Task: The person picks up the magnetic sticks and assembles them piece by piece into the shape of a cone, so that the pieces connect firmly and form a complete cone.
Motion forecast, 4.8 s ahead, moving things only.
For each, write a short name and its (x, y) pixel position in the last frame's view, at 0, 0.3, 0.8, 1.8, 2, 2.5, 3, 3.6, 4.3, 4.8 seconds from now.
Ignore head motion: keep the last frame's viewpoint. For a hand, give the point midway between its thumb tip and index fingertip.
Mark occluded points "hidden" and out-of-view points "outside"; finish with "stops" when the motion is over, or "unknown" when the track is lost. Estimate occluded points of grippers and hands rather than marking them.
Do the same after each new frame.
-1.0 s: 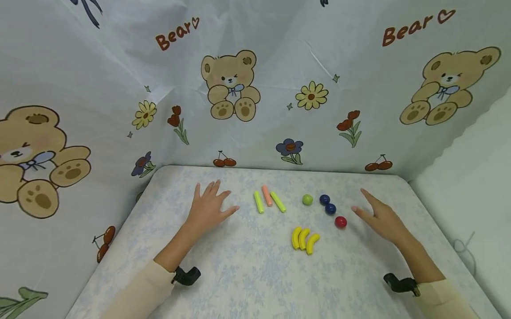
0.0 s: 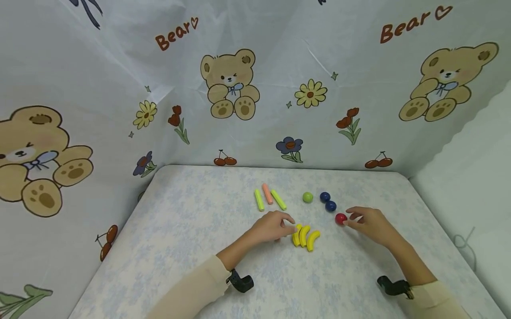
curved yellow magnetic stick: (296, 235) (297, 235) (295, 233) (279, 232) (273, 233) (258, 241) (252, 248) stops
red magnetic ball: (341, 219) (341, 218) (340, 218) (341, 217) (338, 217) (320, 221) (299, 231) (279, 236) (263, 237) (263, 236)
left hand: (300, 229) (304, 232) (301, 234) (287, 231) (282, 232) (268, 239) (261, 247) (256, 243) (259, 243) (260, 246)
right hand: (349, 220) (346, 222) (343, 221) (346, 220) (342, 219) (325, 224) (302, 233) (281, 239) (266, 239) (265, 239)

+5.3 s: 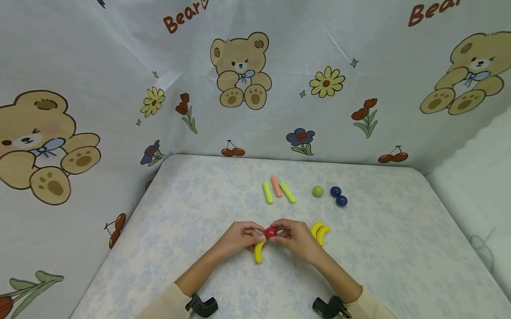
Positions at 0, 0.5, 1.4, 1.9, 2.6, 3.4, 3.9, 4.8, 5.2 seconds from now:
curved yellow magnetic stick: (321, 234) (321, 234) (321, 234) (321, 234) (326, 239) (328, 236) (333, 232) (315, 229) (303, 233)
right hand: (273, 236) (272, 238) (314, 226) (328, 230) (326, 235) (333, 242) (336, 236) (320, 230) (306, 236)

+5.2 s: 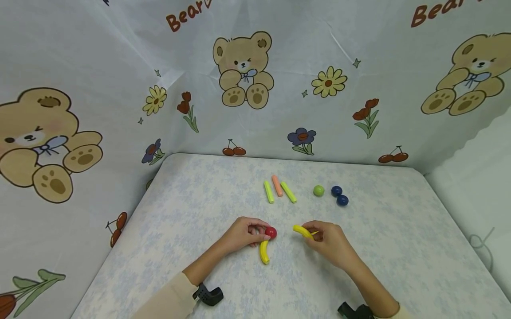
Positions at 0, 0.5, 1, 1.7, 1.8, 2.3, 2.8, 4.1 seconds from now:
curved yellow magnetic stick: (263, 252) (263, 252) (264, 253) (264, 256) (264, 258) (265, 261) (272, 262) (272, 263)
curved yellow magnetic stick: (305, 232) (292, 235) (287, 234) (284, 234) (284, 235) (281, 234) (276, 231) (269, 232)
red magnetic ball: (271, 233) (271, 233) (270, 234) (268, 236) (268, 238) (264, 240) (262, 245) (259, 248)
right hand: (308, 235) (296, 237) (290, 236) (286, 236) (288, 236) (289, 238) (283, 232) (339, 199)

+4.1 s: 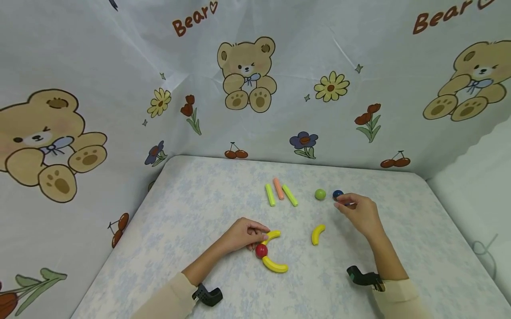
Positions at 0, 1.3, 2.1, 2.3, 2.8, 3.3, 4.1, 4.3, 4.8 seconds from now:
dark blue magnetic ball: hidden (343, 204) (342, 208) (336, 212) (320, 217) (310, 223) (291, 232) (287, 233) (285, 234)
right hand: (341, 203) (347, 203) (347, 206) (340, 210) (323, 217) (313, 222) (292, 232) (289, 233) (287, 234)

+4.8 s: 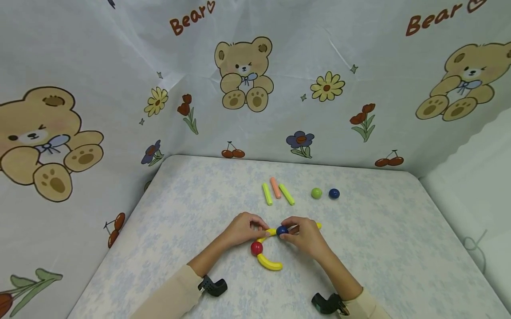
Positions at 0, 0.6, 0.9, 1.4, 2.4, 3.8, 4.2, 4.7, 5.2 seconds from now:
curved yellow magnetic stick: (268, 264) (276, 266) (278, 267) (278, 268) (281, 257) stops
curved yellow magnetic stick: (319, 226) (319, 226) (319, 226) (319, 226) (312, 231) (305, 228) (305, 225) (306, 222) (308, 220)
red magnetic ball: (256, 248) (260, 254) (261, 259) (261, 259) (264, 252) stops
dark blue magnetic ball: (282, 232) (279, 230) (275, 231) (275, 231) (271, 223) stops
right hand: (284, 232) (286, 232) (282, 232) (310, 220) (313, 227) (308, 231) (307, 226) stops

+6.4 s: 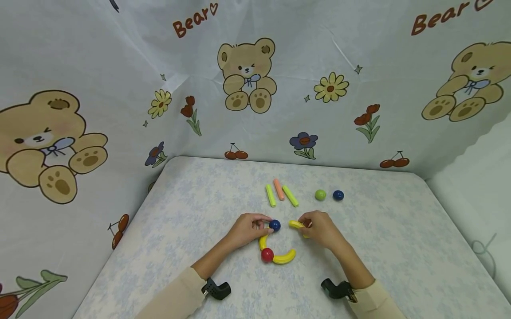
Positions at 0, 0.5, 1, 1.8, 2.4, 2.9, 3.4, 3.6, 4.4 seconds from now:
curved yellow magnetic stick: (300, 226) (293, 226) (291, 225) stops
red magnetic ball: (267, 255) (267, 255) (270, 256) (274, 262) stops
dark blue magnetic ball: (339, 195) (339, 195) (339, 195) (339, 195) (339, 195) (338, 195) (338, 196) (338, 197) (331, 205)
right hand: (302, 229) (295, 228) (294, 227) (293, 226) (317, 204) (341, 192) (339, 194) (339, 196) (333, 205)

